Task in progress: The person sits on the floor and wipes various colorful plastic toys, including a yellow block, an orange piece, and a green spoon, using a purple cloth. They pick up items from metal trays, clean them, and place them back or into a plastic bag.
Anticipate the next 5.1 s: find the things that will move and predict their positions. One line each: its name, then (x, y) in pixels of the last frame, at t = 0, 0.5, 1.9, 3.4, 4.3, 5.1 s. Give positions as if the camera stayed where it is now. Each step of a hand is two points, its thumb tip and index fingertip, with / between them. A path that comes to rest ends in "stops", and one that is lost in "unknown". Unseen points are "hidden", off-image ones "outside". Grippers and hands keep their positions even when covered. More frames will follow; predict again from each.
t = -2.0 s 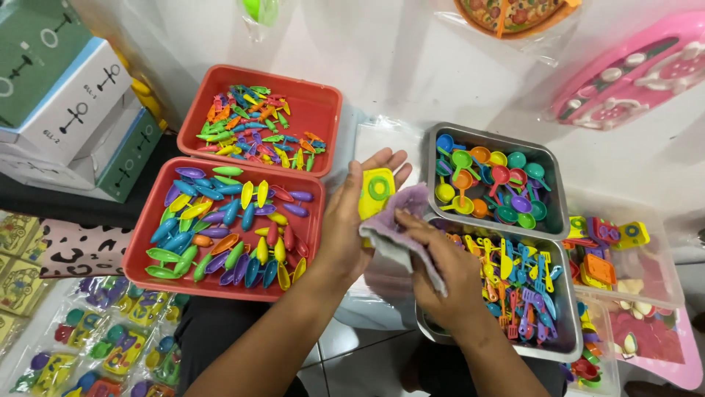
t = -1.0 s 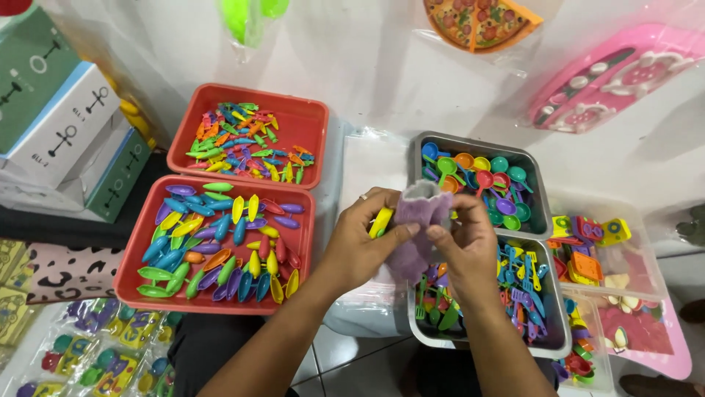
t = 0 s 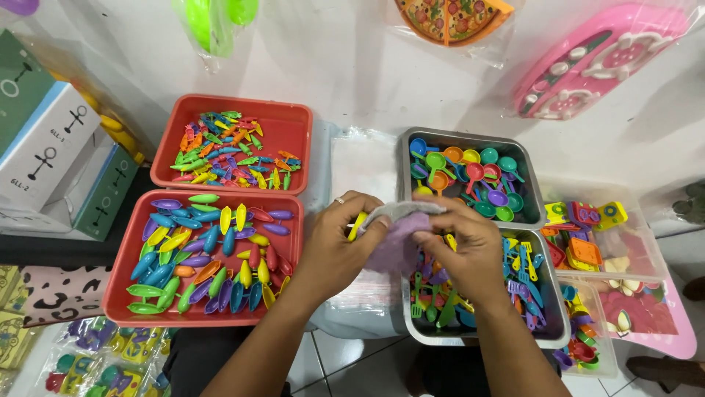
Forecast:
yellow toy stove with green burners: (357, 227) (348, 218) (365, 244) (355, 236) (349, 219) (359, 234)
purple cleaning cloth: (399, 234) (405, 235) (429, 250) (381, 230) (369, 269) (388, 245)
left hand: (384, 219)/(381, 224) (375, 210)/(378, 213) (392, 255)/(386, 249) (325, 188)/(363, 171) (304, 192)/(354, 177) (360, 210)/(396, 223)
right hand: (409, 235)/(415, 230) (428, 230)/(442, 233) (442, 224)/(446, 225) (372, 260)/(368, 231) (368, 272)/(365, 246) (380, 254)/(373, 221)

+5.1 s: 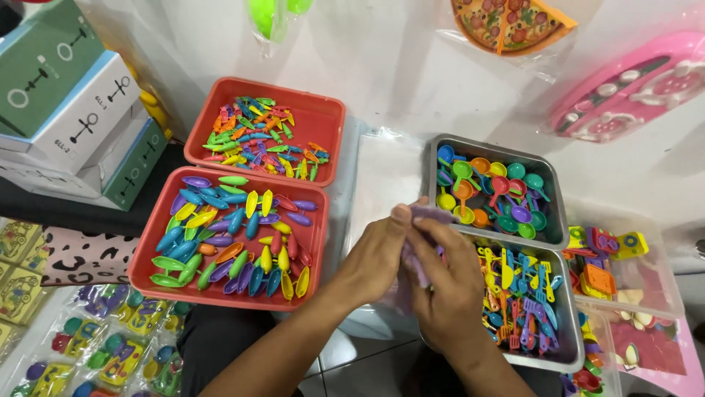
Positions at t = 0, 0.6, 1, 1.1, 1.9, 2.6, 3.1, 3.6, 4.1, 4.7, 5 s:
yellow toy stove with green burners: (388, 238) (394, 250) (377, 227) (370, 222) (394, 233) (396, 238) (407, 263) (407, 261) (397, 238) (417, 229) (413, 236)
purple cleaning cloth: (419, 251) (425, 232) (411, 255) (405, 260) (413, 268) (427, 251) (432, 256) (441, 254) (419, 270) (425, 269) (443, 260)
left hand: (398, 214)/(426, 231) (394, 200)/(418, 199) (357, 175)/(392, 162) (346, 171)/(383, 156) (356, 199)/(419, 193) (373, 188)/(423, 182) (403, 207)/(443, 202) (412, 222)/(441, 194) (384, 203)/(423, 184) (399, 222)/(440, 204) (419, 226)/(445, 220)
right hand: (409, 259)/(407, 225) (415, 254)/(415, 213) (402, 276)/(402, 236) (396, 279)/(396, 240) (403, 276)/(399, 248) (421, 259)/(421, 231) (425, 261)/(425, 232) (432, 254)/(434, 228) (412, 276)/(409, 246) (423, 269)/(421, 236) (436, 251)/(436, 224)

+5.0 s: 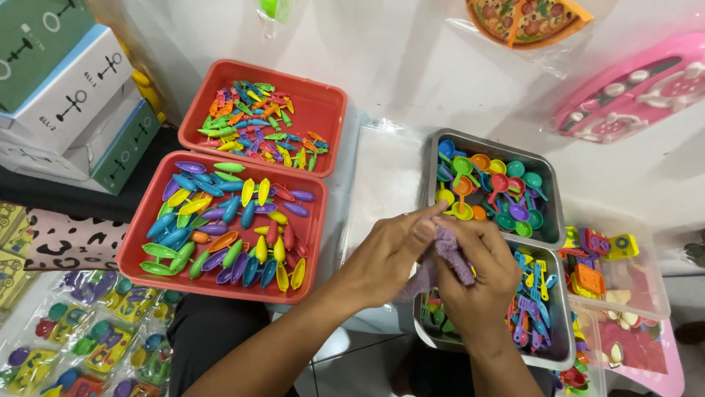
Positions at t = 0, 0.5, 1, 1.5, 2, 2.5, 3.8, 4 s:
yellow toy stove with green burners: (414, 232) (406, 242) (414, 250) (407, 220) (385, 218) (377, 223) (409, 242) (396, 228)
purple cleaning cloth: (443, 257) (466, 229) (443, 232) (420, 248) (397, 272) (413, 264) (437, 234) (425, 232)
left hand: (423, 222)/(445, 217) (406, 202)/(431, 204) (421, 213)/(438, 207) (402, 207)/(422, 182) (361, 187)/(403, 171) (342, 189)/(393, 162) (404, 208)/(434, 192) (388, 190)/(419, 175)
right hand: (436, 247)/(437, 221) (460, 233)/(472, 218) (429, 241)/(437, 216) (411, 257)/(412, 234) (385, 284)/(387, 257) (404, 275)/(405, 247) (428, 245)/(434, 218) (419, 260)/(418, 228)

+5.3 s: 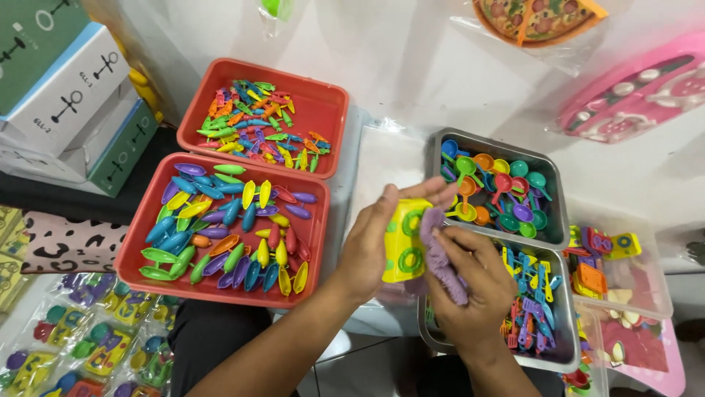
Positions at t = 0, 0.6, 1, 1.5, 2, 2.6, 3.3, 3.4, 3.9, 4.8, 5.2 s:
yellow toy stove with green burners: (407, 240) (410, 232) (413, 227) (436, 226) (405, 222) (421, 232) (424, 228) (425, 227) (427, 222) (424, 222) (432, 242)
purple cleaning cloth: (439, 255) (428, 261) (441, 259) (474, 252) (490, 243) (448, 246) (441, 258) (440, 258) (429, 276) (431, 277) (446, 257)
left hand: (387, 188)/(439, 181) (405, 212)/(441, 206) (395, 199)/(419, 173) (424, 220)/(445, 169) (388, 194)/(418, 166) (416, 207)/(441, 186) (417, 205)/(443, 186) (420, 209)/(444, 187) (415, 211)/(447, 185) (410, 205)/(441, 185) (423, 216)/(454, 198)
right hand: (428, 264)/(437, 233) (413, 280)/(415, 248) (435, 271)/(440, 235) (456, 238)/(463, 234) (485, 244)/(494, 227) (437, 258)/(432, 232) (426, 267)/(424, 236) (428, 265)/(426, 233) (414, 276)/(417, 243) (415, 277)/(414, 247) (431, 269)/(435, 231)

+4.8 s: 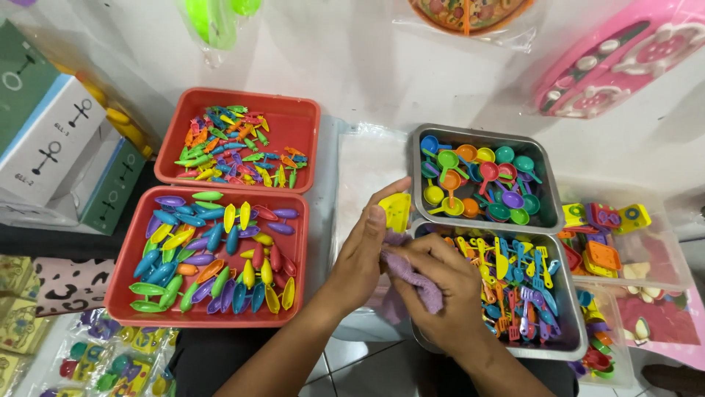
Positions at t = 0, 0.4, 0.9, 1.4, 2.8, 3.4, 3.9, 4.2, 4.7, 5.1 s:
yellow toy stove with green burners: (393, 223) (404, 242) (402, 245) (407, 256) (392, 235) (389, 227) (386, 234) (390, 228) (379, 226) (368, 230)
purple cleaning cloth: (410, 277) (422, 255) (441, 261) (431, 257) (409, 280) (405, 287) (423, 273) (406, 280) (403, 290) (421, 274)
left hand: (374, 208)/(409, 183) (388, 218)/(425, 195) (390, 224)/(415, 193) (392, 226)/(425, 199) (376, 218)/(409, 200) (373, 219)/(410, 186) (363, 212)/(401, 181) (364, 220)/(403, 183) (355, 222)/(387, 182) (332, 213)/(375, 176)
right hand: (394, 279)/(389, 249) (410, 268)/(407, 230) (429, 267)/(421, 234) (418, 263)/(422, 232) (401, 273)/(395, 249) (392, 295)/(382, 263) (413, 287)/(409, 251) (389, 286)/(388, 260) (391, 306)/(378, 271) (406, 294)/(401, 258)

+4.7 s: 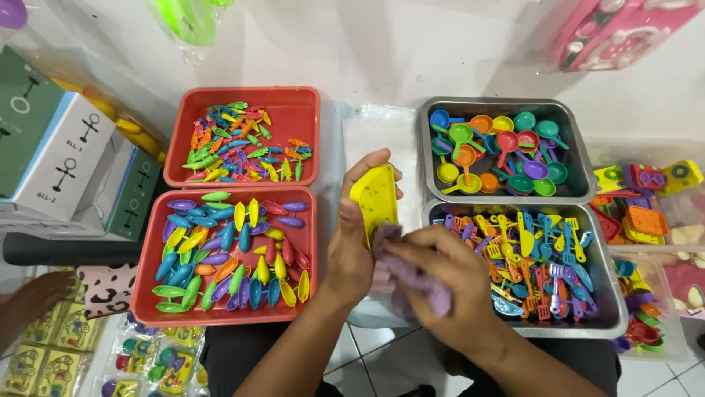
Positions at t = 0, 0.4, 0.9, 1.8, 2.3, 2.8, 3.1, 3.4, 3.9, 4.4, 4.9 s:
yellow toy stove with green burners: (376, 206) (366, 211) (377, 218) (400, 227) (406, 239) (414, 239) (414, 240) (412, 236) (397, 226) (400, 225) (407, 234)
purple cleaning cloth: (410, 270) (428, 252) (411, 267) (425, 257) (451, 244) (440, 254) (444, 252) (437, 253) (461, 243) (418, 270) (435, 245)
left hand: (346, 205)/(384, 158) (324, 197)/(371, 153) (338, 202)/(387, 161) (380, 200)/(420, 180) (389, 207)/(425, 192) (397, 212)/(426, 181) (402, 215)/(424, 179) (402, 218)/(420, 180) (377, 214)/(397, 167) (376, 207)/(410, 174) (383, 210)/(419, 175)
right hand: (399, 287)/(381, 252) (414, 273)/(404, 237) (404, 267)/(393, 244) (420, 260)/(413, 247) (440, 232)/(430, 219) (433, 240)/(422, 222) (425, 246)/(413, 232) (423, 245)/(412, 229) (440, 241)/(430, 219) (404, 269)/(394, 257) (427, 236)/(420, 223)

